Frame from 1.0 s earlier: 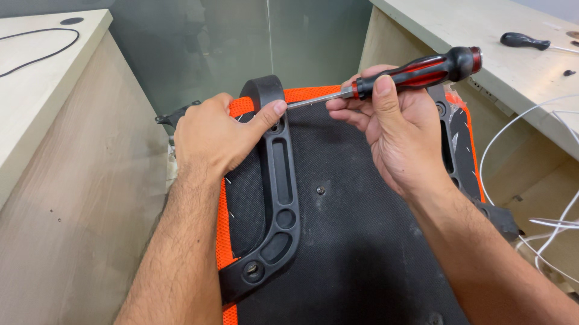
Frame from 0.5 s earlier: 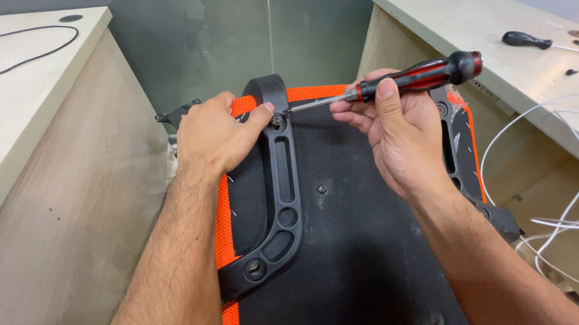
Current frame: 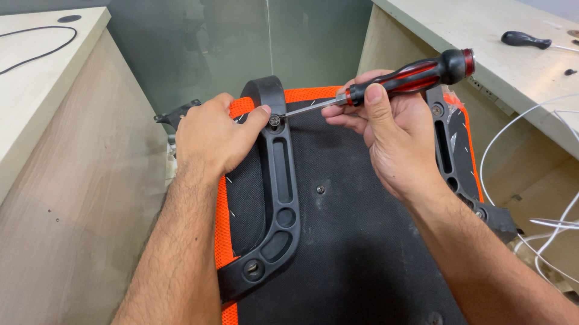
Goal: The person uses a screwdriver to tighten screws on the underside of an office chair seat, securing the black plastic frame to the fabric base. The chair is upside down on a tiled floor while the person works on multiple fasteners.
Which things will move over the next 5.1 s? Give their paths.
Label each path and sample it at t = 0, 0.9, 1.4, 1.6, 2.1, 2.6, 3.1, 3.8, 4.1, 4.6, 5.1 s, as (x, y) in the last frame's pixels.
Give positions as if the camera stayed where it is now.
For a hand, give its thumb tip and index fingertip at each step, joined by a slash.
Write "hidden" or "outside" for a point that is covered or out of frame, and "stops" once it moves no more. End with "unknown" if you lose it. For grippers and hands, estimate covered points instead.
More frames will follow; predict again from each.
red and black screwdriver: (400, 81) (389, 82) (379, 76) (370, 69) (343, 74) (354, 77) (339, 75) (320, 79) (341, 76) (325, 62) (334, 65)
left hand: (265, 112)/(234, 120) (263, 115)/(233, 123) (267, 113)/(236, 119) (267, 112)/(237, 121) (265, 115)/(235, 124) (285, 122)/(233, 122) (290, 129)/(233, 131) (288, 128)/(232, 131) (288, 129)/(233, 132) (287, 131)/(233, 130) (284, 132)/(229, 128)
right hand: (377, 87)/(356, 83) (349, 97)/(338, 89) (336, 94)/(334, 79) (320, 95)/(319, 86) (292, 107)/(305, 90) (297, 98)/(320, 90) (288, 86)/(317, 91) (275, 100)/(284, 82) (290, 94)/(396, 23) (354, 62)/(361, 10) (361, 54)/(360, 13)

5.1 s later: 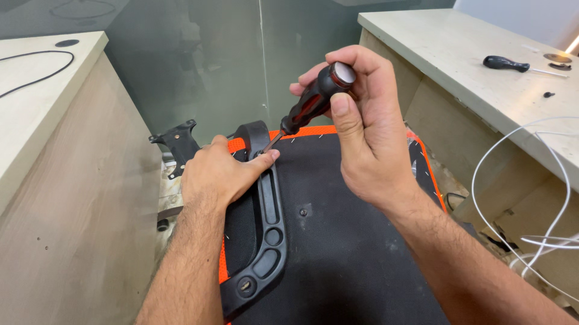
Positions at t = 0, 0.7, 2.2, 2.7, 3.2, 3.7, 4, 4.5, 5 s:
red and black screwdriver: (313, 102) (305, 96) (306, 108) (288, 111) (297, 117) (303, 124) (303, 119) (293, 121) (302, 139)
right hand: (335, 94)/(332, 59) (306, 68)/(327, 58) (276, 116)/(302, 84) (282, 124)/(288, 70) (260, 137)/(285, 83) (281, 140)/(309, 103) (258, 134)/(296, 105) (270, 146)/(284, 93) (247, 134)/(280, 113)

